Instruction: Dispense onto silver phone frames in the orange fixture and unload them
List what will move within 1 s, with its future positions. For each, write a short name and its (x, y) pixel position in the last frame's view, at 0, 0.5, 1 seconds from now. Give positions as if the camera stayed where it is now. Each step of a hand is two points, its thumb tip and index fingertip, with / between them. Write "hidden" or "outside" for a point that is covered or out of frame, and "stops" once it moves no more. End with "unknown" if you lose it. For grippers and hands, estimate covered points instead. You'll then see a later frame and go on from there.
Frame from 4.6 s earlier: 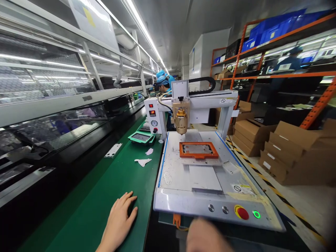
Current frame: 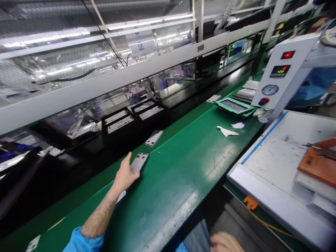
silver phone frame: (138, 164) (179, 180) outside
left hand: (138, 171)/(129, 152) (152, 165)/(147, 160) (177, 155)/(174, 149)

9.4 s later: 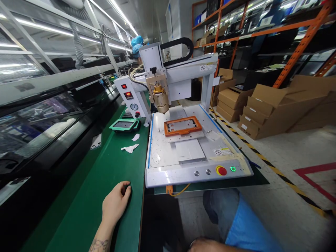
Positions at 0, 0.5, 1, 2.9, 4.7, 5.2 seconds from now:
silver phone frame: (182, 126) (182, 126) (182, 126) outside outside outside
orange hinged fixture lid: (182, 126) (182, 126) (175, 130) hidden hidden (178, 122)
left hand: (128, 185)/(129, 185) (128, 185)/(129, 185) (128, 185)/(130, 184) (115, 235)/(119, 231) outside unknown

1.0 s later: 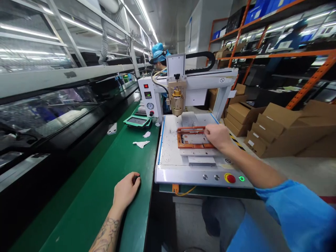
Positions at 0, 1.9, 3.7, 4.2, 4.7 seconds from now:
silver phone frame: (194, 139) (164, 239) outside stops
silver phone frame: hidden hidden outside (85, 242) (186, 151)
left hand: (138, 178)/(139, 177) (127, 219)/(130, 217) outside unknown
right hand: (207, 130)/(209, 135) (168, 241)/(178, 234) outside outside (197, 157)/(191, 143)

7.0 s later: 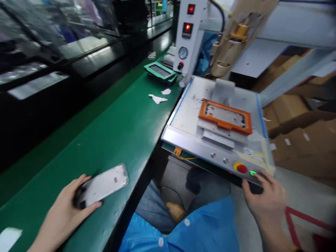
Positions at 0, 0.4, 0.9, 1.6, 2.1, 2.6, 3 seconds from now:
silver phone frame: (102, 186) (139, 168) (163, 169) (164, 165) (165, 162) stops
left hand: (99, 197)/(88, 172) (134, 179)/(124, 154) (154, 181)/(150, 158) (149, 176)/(153, 156) (149, 174)/(150, 152) stops
right hand: (244, 180)/(254, 171) (166, 184)/(170, 170) (167, 185)/(175, 161) (168, 177)/(174, 162) stops

